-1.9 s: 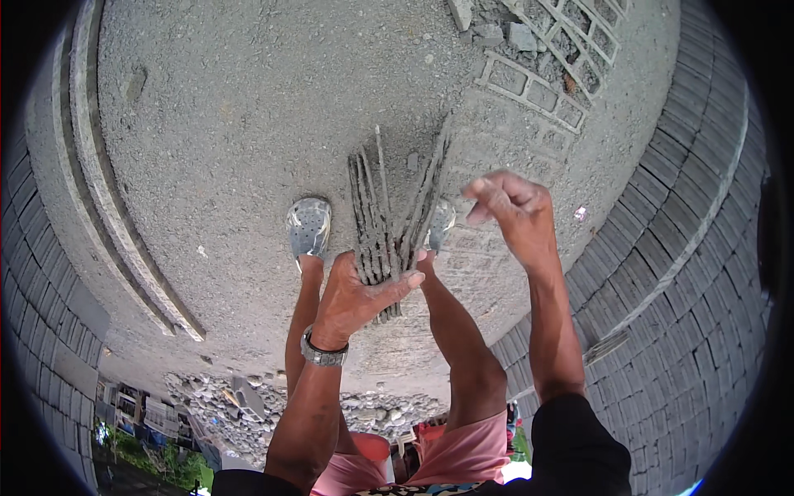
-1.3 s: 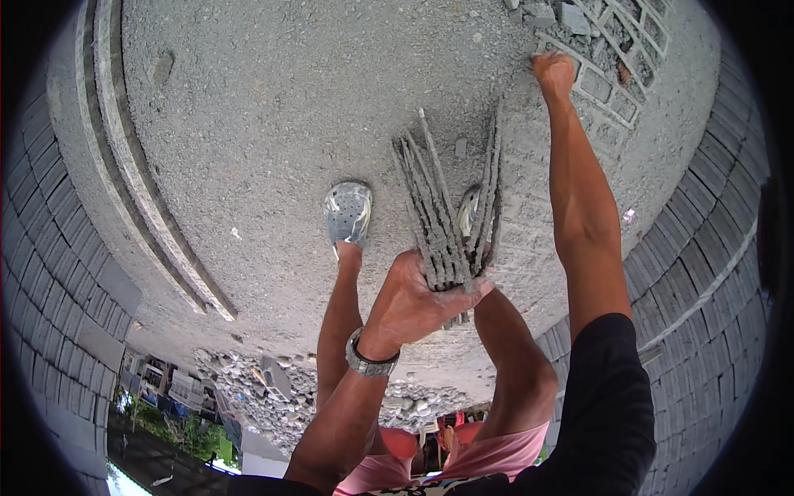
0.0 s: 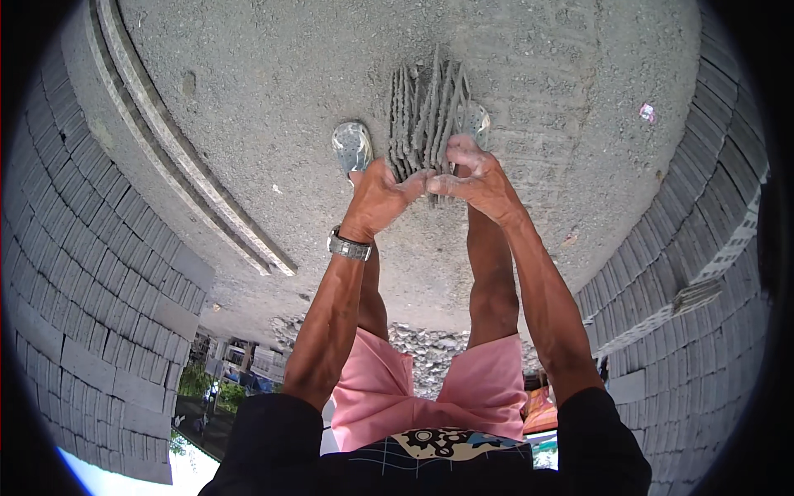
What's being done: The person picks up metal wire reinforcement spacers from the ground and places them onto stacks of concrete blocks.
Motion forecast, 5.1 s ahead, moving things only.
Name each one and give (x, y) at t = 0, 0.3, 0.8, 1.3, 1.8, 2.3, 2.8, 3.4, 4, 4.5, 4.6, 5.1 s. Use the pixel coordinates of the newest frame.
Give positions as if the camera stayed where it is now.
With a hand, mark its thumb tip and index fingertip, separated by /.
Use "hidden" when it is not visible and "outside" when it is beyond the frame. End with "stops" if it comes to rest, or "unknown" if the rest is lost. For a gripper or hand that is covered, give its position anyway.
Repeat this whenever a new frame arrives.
bundle of grey ladder-shaped spacers: (424, 124) (428, 133) (382, 152) (367, 157) (422, 147) (439, 124) (249, 219) (446, 138) (125, 275) (502, 121) (425, 96) (146, 269)
bundle of grey ladder-shaped spacers: hidden hidden (420, 115) (423, 118) (446, 113) (466, 110) (642, 253) (629, 177) (694, 310) (554, 153) (609, 160) (713, 321)
left hand: (432, 176)/(426, 163) (438, 191)/(434, 172) (387, 200)/(378, 188) (384, 203)/(378, 184) (434, 189)/(426, 192) (441, 176)/(427, 184) (187, 273)/(195, 286) (462, 120)/(445, 126) (97, 292)/(103, 290) (495, 144)/(484, 129) (413, 142)/(408, 125) (131, 273)/(133, 273)
right hand: (432, 184)/(437, 158) (430, 184)/(434, 166) (383, 188)/(404, 166) (401, 185)/(410, 161) (440, 211)/(449, 182) (451, 174)/(461, 146) (659, 297)/(656, 289) (584, 227)/(591, 227) (700, 328)/(697, 317) (524, 259)/(542, 240) (580, 275)/(586, 250) (708, 330)/(706, 327)

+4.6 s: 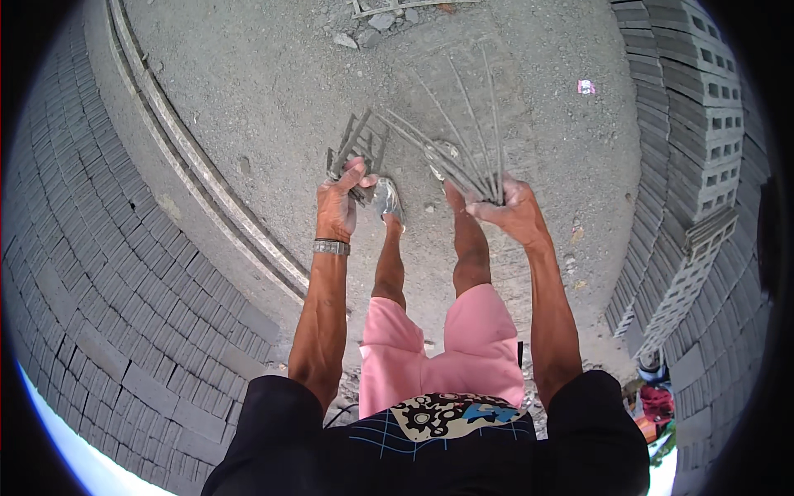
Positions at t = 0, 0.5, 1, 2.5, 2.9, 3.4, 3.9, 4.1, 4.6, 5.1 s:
bundle of grey ladder-shaped spacers: (356, 149) (224, 275) (378, 142) (389, 224) (402, 285) (423, 344) (549, 338) (603, 330) (679, 338) (712, 259)
bundle of grey ladder-shaped spacers: (462, 136) (692, 221) (445, 149) (405, 213) hidden hidden hidden hidden hidden hidden
left hand: (354, 170)/(356, 165) (215, 277)/(216, 278) (383, 163)/(383, 155) (393, 261)/(396, 256) (399, 319)/(404, 304) (440, 383)/(445, 351) (574, 408)/(574, 375) (628, 393)/(626, 367) (684, 386)/(688, 350) (694, 295)/(674, 282)
right hand: (476, 212)/(483, 198) (689, 231)/(689, 232) (464, 211)/(471, 194) (401, 264)/(408, 249) (403, 326)/(415, 292) (475, 299)/(474, 284) (551, 305)/(540, 299) (588, 298)/(578, 294) (676, 306)/(674, 302) (722, 257)/(721, 257)

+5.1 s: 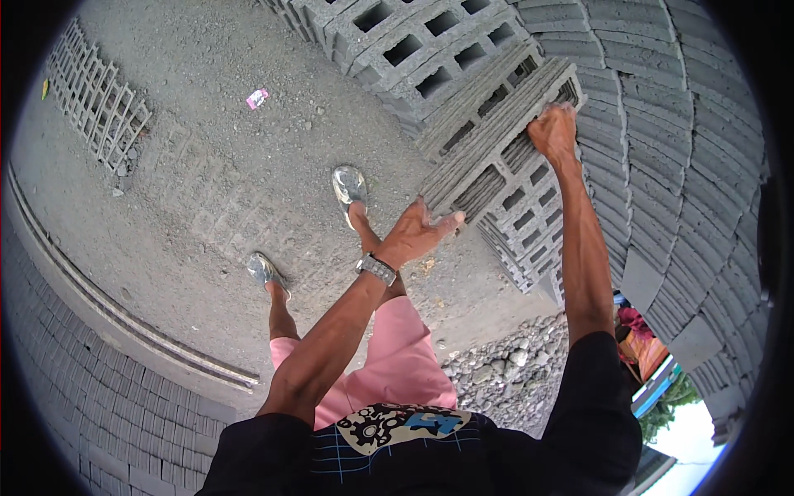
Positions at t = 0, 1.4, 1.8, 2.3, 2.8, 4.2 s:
bundle of grey ladder-shaped spacers: (502, 143) (496, 105) stops
bundle of grey ladder-shaped spacers: (127, 134) (127, 134) (127, 134) (127, 134) (120, 143) (105, 113)
left hand: (466, 222)/(427, 225) (92, 201)/(124, 174) (108, 213)/(120, 212) (87, 194)/(96, 195) (67, 191)/(75, 189) (54, 186)/(60, 181)
right hand: (540, 122)/(542, 124) (199, 176)/(224, 163) (212, 149)/(222, 149) (112, 179)/(119, 174) (117, 168)/(123, 156) (97, 127)/(103, 123)

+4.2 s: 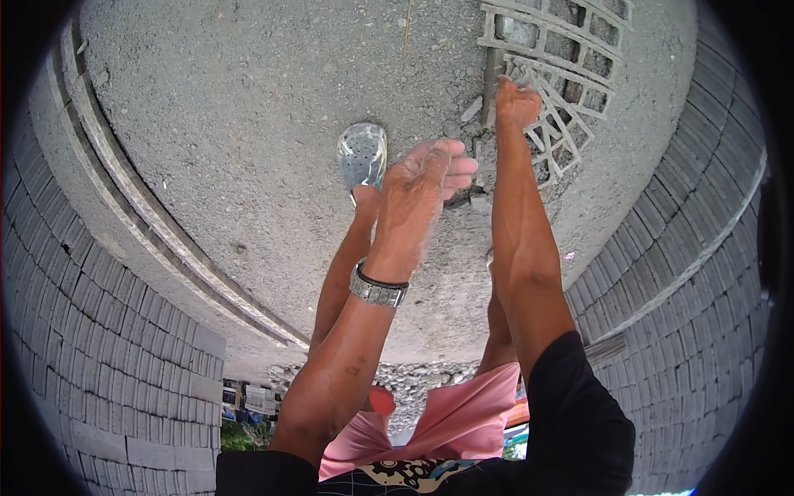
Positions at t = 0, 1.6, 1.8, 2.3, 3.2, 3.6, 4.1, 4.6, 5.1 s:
bundle of grey ladder-shaped spacers: (550, 124) (164, 28) (171, 15) outside outside (169, 6) (93, 181) hidden (519, 380)
bundle of grey ladder-shaped spacers: (552, 40) (547, 17) (554, 19) outside outside (702, 101) (476, 367) (504, 443) (552, 388)
left hand: (445, 145)/(461, 152) (116, 120)/(134, 127) (112, 111)/(130, 115) (103, 90)/(118, 92) (130, 49)/(142, 62) (169, 33)/(174, 57) unknown
right hand: (501, 79)/(511, 92) (479, 8)/(496, 17) (483, 3)/(503, 11) outside outside (717, 173)/(703, 162) (477, 379)/(470, 372) (498, 427)/(497, 419) (508, 394)/(503, 382)

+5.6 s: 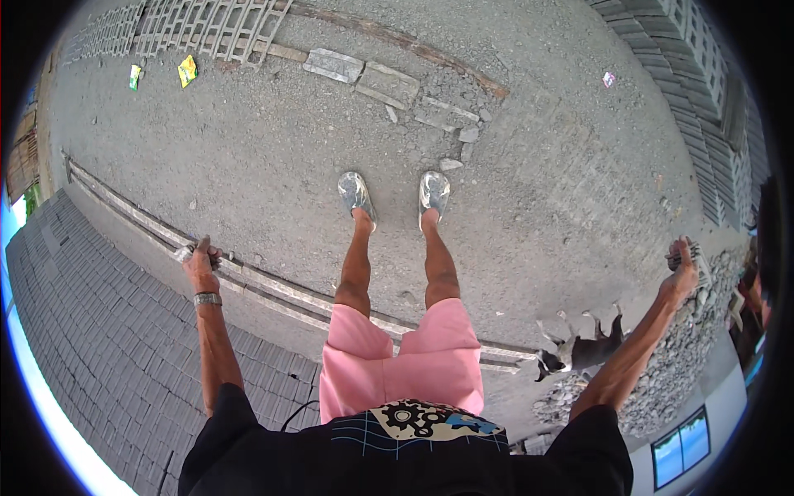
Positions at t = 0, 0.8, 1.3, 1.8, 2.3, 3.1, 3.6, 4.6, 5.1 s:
bundle of grey ladder-shaped spacers: (192, 254) (212, 262) (418, 171) (333, 224) (352, 193) (180, 37) outside hidden hidden
bundle of grey ladder-shaped spacers: (685, 258) (628, 249) (476, 176) (411, 207) hidden hidden hidden hidden hidden
left hand: (206, 238)/(208, 249) (200, 262)/(207, 266) (413, 181)/(411, 185) (382, 245)/(383, 240) (396, 219)/(394, 216) (156, 55)/(209, 34) outside unknown
right hand: (679, 238)/(678, 238) (654, 268)/(652, 273) (467, 230)/(478, 234) (401, 242)/(418, 244) (409, 221)/(409, 197) (269, 108)/(273, 115) outside unknown

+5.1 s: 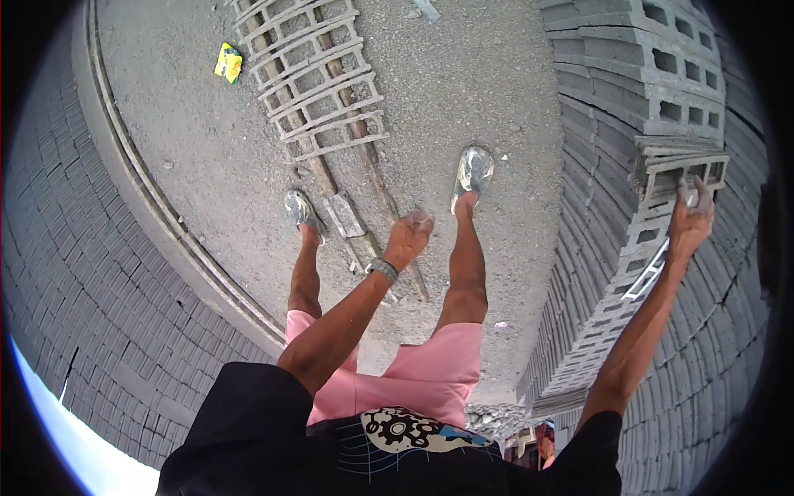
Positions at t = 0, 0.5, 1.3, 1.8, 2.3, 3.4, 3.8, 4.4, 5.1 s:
bundle of grey ladder-shaped spacers: (335, 136) (335, 136) (335, 136) (335, 136) (335, 136) (335, 136) (335, 136) (336, 117) (323, 68)
left hand: (420, 218)/(420, 215) (554, 199)/(539, 179) (662, 192)/(648, 170) (627, 182)/(623, 138) (643, 193)/(617, 187) (397, 218)/(394, 214) (269, 210)/(275, 207) (216, 194)/(231, 190) (211, 187)/(226, 183)
right hand: (676, 175)/(689, 170) (688, 181)/(697, 182) (684, 154)/(686, 157) (687, 151)/(688, 146) (688, 164)/(687, 167) (534, 175)/(540, 172) (283, 169)/(292, 161) (278, 131)/(289, 133) (259, 85)/(268, 86)

